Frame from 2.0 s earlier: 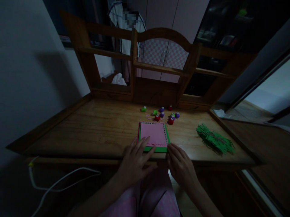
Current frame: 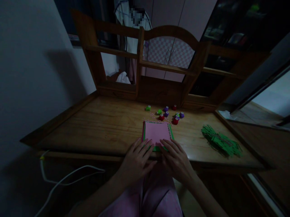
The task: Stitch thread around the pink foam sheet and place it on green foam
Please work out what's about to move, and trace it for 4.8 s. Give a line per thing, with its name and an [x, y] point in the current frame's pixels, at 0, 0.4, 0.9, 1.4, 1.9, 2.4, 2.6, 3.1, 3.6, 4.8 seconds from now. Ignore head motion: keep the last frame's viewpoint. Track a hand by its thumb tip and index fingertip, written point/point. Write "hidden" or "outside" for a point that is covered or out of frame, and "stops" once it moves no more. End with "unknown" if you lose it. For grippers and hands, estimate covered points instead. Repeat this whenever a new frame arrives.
left hand: [155, 163]/[156, 145] [154, 163]/[157, 147] [168, 166]/[168, 147] [143, 160]/[147, 146] [141, 160]/[146, 146] [140, 159]/[145, 146] [140, 159]/[145, 146] [137, 151]/[139, 142] [145, 134]/[148, 133] [147, 138]/[149, 133]
right hand: [166, 157]/[158, 147] [179, 157]/[172, 147] [178, 158]/[171, 149] [176, 158]/[171, 148] [160, 156]/[155, 145] [178, 157]/[172, 147] [178, 157]/[172, 148] [178, 148]/[174, 140] [153, 145]/[153, 143] [154, 145]/[156, 141]

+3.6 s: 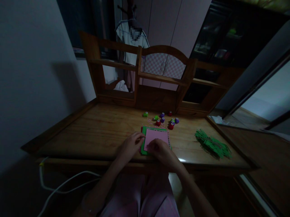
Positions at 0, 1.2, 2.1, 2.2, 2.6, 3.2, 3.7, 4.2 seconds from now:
left hand: [143, 139]/[146, 137] [145, 142]/[147, 138] [145, 144]/[148, 137] [145, 144]/[148, 137] [145, 144]/[148, 137] [147, 145]/[148, 138] [147, 145]/[148, 138] [149, 147]/[148, 138]
right hand: [151, 149]/[151, 147] [151, 149]/[154, 146] [146, 147]/[146, 146] [146, 147]/[146, 147] [150, 151]/[149, 150] [151, 148]/[150, 146] [160, 155]/[158, 154] [158, 149]/[156, 149]

